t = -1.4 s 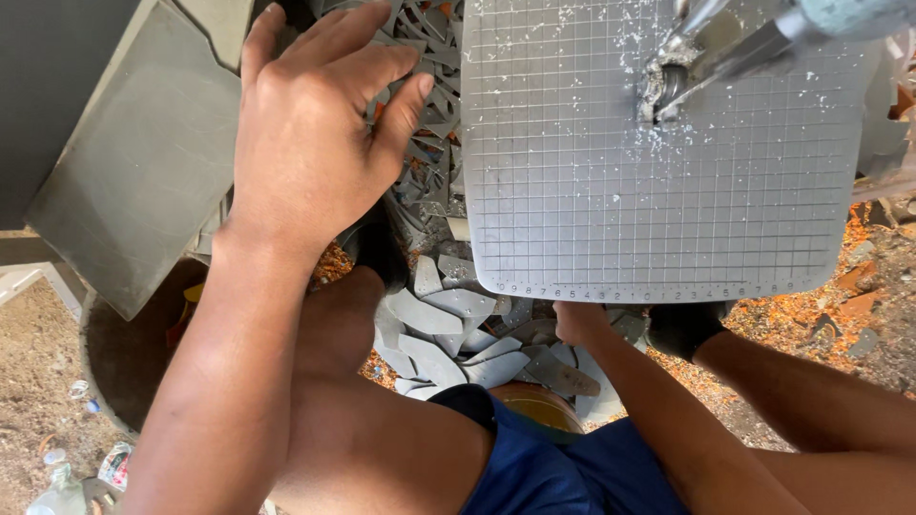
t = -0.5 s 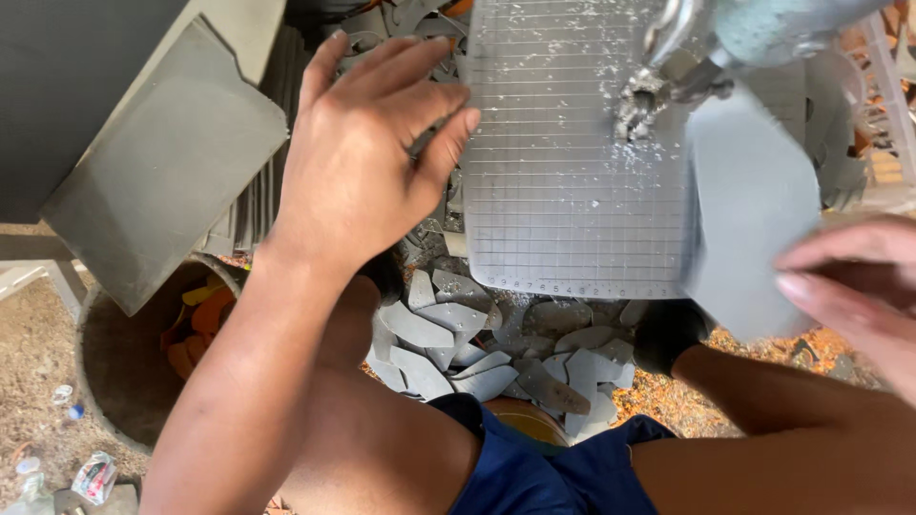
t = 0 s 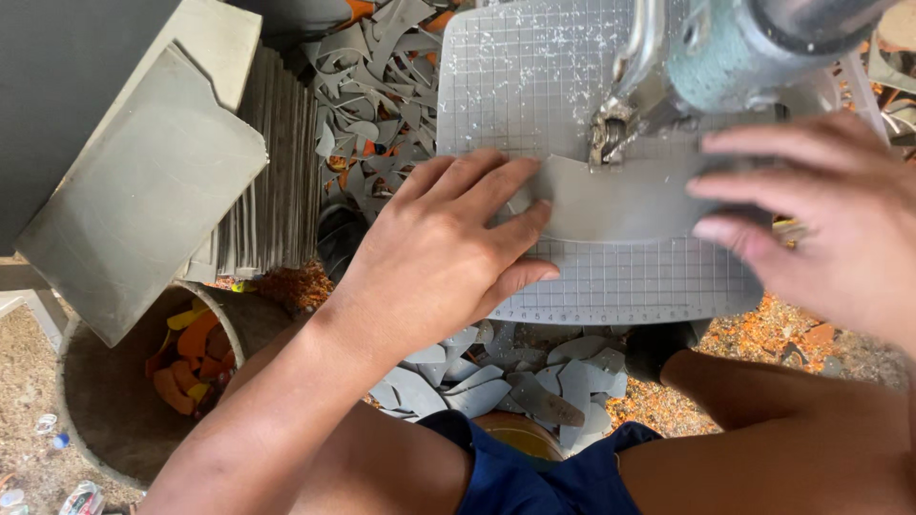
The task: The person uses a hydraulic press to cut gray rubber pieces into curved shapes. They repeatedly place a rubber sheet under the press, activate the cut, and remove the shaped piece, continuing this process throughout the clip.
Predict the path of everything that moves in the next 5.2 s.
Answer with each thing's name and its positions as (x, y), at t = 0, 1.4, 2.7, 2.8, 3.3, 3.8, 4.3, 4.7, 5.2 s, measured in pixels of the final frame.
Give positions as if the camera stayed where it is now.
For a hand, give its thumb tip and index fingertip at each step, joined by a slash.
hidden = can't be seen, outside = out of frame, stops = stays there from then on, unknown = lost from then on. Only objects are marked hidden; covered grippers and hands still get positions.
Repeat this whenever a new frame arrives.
gray rubber piece: (623, 197) (607, 184) (634, 165) (632, 165) (603, 178) (609, 166) (610, 144) (603, 123) (598, 130)
left hand: (551, 275)/(539, 210) (564, 216)/(523, 153) (618, 211)/(578, 183) (614, 218)/(575, 181) (533, 258)/(535, 209) (581, 263)/(554, 223) (612, 253)/(577, 224) (631, 242)/(593, 212) (540, 215)/(563, 154)
right hand: (704, 234)/(702, 188) (649, 233)/(678, 187) (689, 114)/(698, 84) (680, 110)/(690, 78) (637, 228)/(660, 164) (650, 191)/(672, 143) (657, 151)/(660, 116) (661, 137)/(653, 94) (575, 249)/(634, 199)

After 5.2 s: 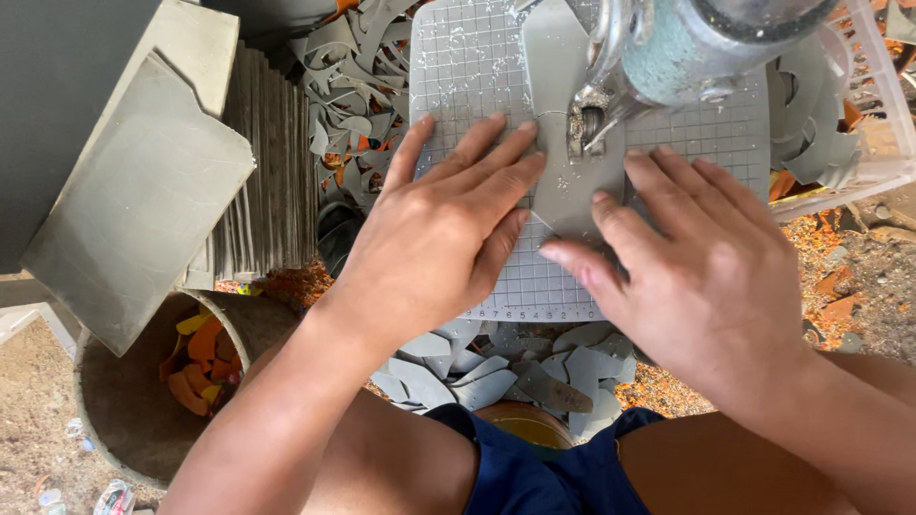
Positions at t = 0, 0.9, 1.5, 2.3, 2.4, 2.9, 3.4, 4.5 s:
gray rubber piece: (570, 136) (555, 114) (553, 107) (549, 97) (548, 98) (542, 91) (540, 90) (835, 38)
left hand: (518, 223)/(537, 162) (534, 232)/(543, 166) (530, 229)/(538, 163) (522, 227)/(541, 160) (521, 224)/(539, 160) (522, 226)/(540, 160) (529, 226)/(545, 160) (494, 143)/(514, 106)
right hand: (555, 256)/(611, 203) (602, 218)/(633, 182) (616, 189)/(644, 158) (623, 157)/(646, 135) (619, 150)/(636, 135) (619, 150)/(655, 110) (619, 139)/(645, 101) (793, 49)/(792, 75)

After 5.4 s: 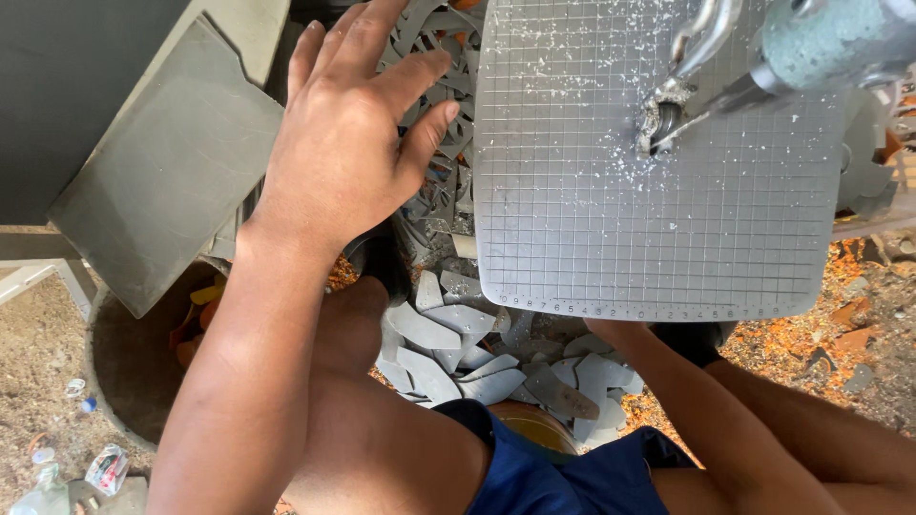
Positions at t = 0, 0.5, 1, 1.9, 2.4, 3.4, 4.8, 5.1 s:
gray rubber piece: hidden (590, 432) (645, 224) (654, 182) (665, 180) (684, 173) (652, 172) (657, 167)
left hand: (442, 116)/(437, 69) (500, 137)/(498, 87) (571, 282)/(577, 214) (576, 196)/(587, 146) (590, 208)/(597, 153) (620, 227)/(621, 171) (576, 243)/(584, 198) (594, 246)/(602, 190)
right hand: (578, 291)/(580, 279) (705, 459)/(718, 415) (723, 282)/(726, 242) (694, 244)/(716, 214) (723, 214)/(747, 184) (737, 165)/(786, 111) (684, 233)/(722, 171) (688, 211)/(726, 158)

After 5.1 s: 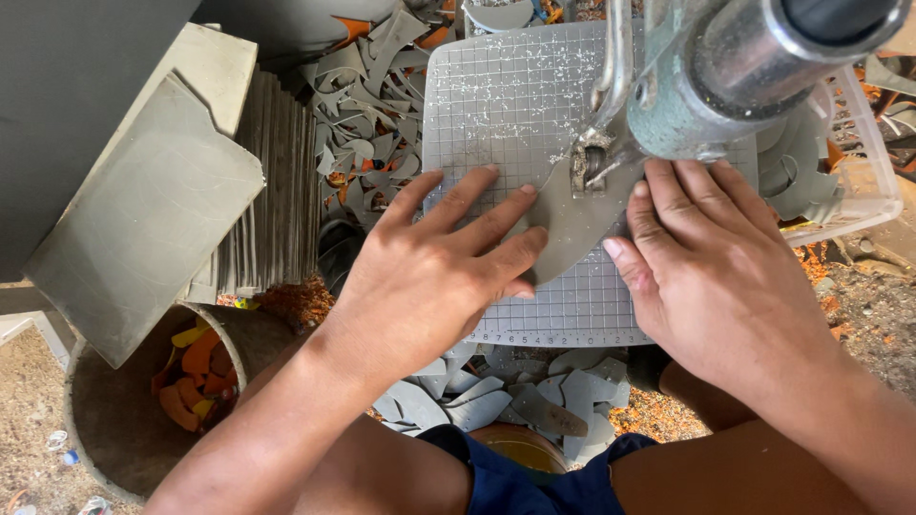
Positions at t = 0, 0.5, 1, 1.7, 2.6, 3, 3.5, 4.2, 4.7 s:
gray rubber piece: (580, 212) (585, 204) (585, 186) (581, 180) (576, 178) (568, 167) (562, 159) (557, 153) (557, 151)
left hand: (528, 291)/(530, 239) (553, 298)/(553, 236) (572, 299)/(567, 235) (607, 291)/(585, 228) (535, 292)/(542, 221) (535, 309)/(544, 213) (539, 309)/(544, 211) (541, 307)/(546, 208) (544, 307)/(544, 201)
right hand: (614, 249)/(645, 196) (614, 237)/(643, 184) (619, 226)/(641, 175) (633, 211)/(643, 163) (571, 293)/(611, 246) (581, 284)/(612, 235) (591, 274)/(614, 231) (608, 252)/(629, 216) (611, 235)/(633, 203)

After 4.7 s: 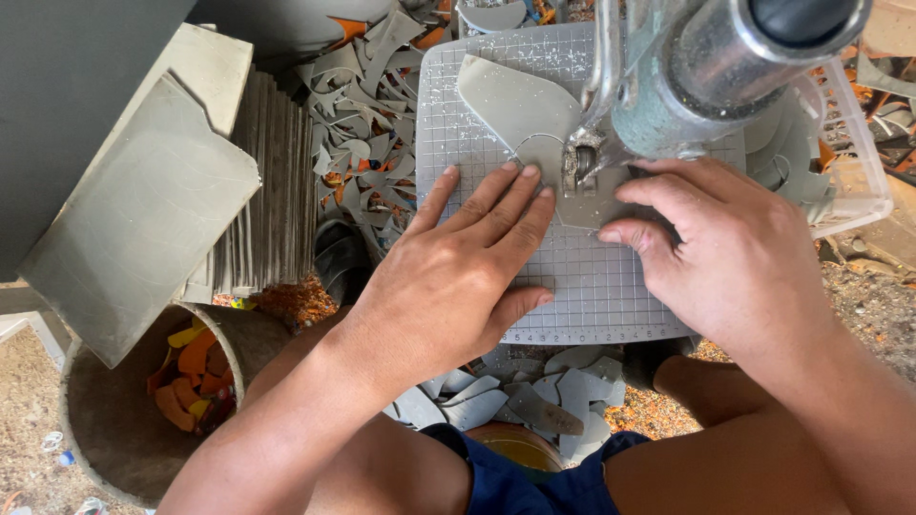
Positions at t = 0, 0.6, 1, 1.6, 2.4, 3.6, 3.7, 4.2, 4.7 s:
gray rubber piece: (552, 140) (549, 135) (543, 128) (540, 122) (535, 120) (826, 215) stops
right hand: (608, 228)/(629, 196) (618, 215)/(639, 178) (620, 193)/(641, 162) (621, 179)/(653, 155) (636, 171)/(654, 155) (602, 306)/(602, 281) (596, 328)/(595, 306) (567, 358)/(563, 347) (592, 434)/(572, 393)

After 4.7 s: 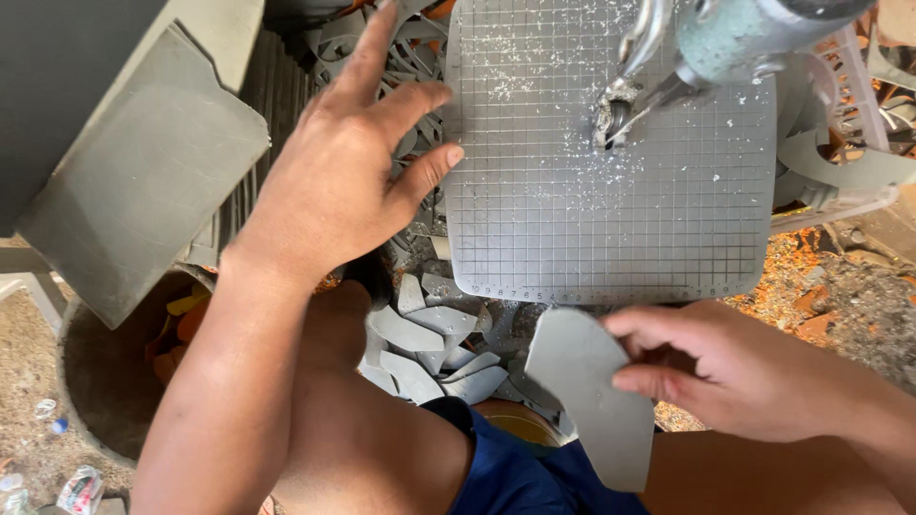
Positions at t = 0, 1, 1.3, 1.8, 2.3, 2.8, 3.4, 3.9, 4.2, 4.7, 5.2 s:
gray rubber piece: (594, 393) (622, 218) (627, 224) (593, 179) (593, 171) (606, 172) (617, 165) (635, 154) (641, 151) (614, 160) (603, 164)
left hand: (455, 160)/(440, 95) (543, 210)/(541, 177) (540, 265)/(537, 195) (538, 211)/(536, 127) (540, 202)/(542, 119) (547, 205)/(545, 119) (564, 210)/(557, 120) (594, 207)/(576, 127) (606, 205)/(586, 127) (554, 234)/(554, 169) (544, 234)/(546, 189)
right hand: (610, 378)/(588, 342) (610, 295)/(600, 250) (695, 280)/(683, 220) (628, 249)/(637, 204) (635, 237)/(638, 195) (663, 210)/(654, 180) (668, 180)/(682, 153) (679, 156)/(716, 106) (679, 144)/(718, 88) (667, 176)/(693, 136) (647, 202)/(674, 150)

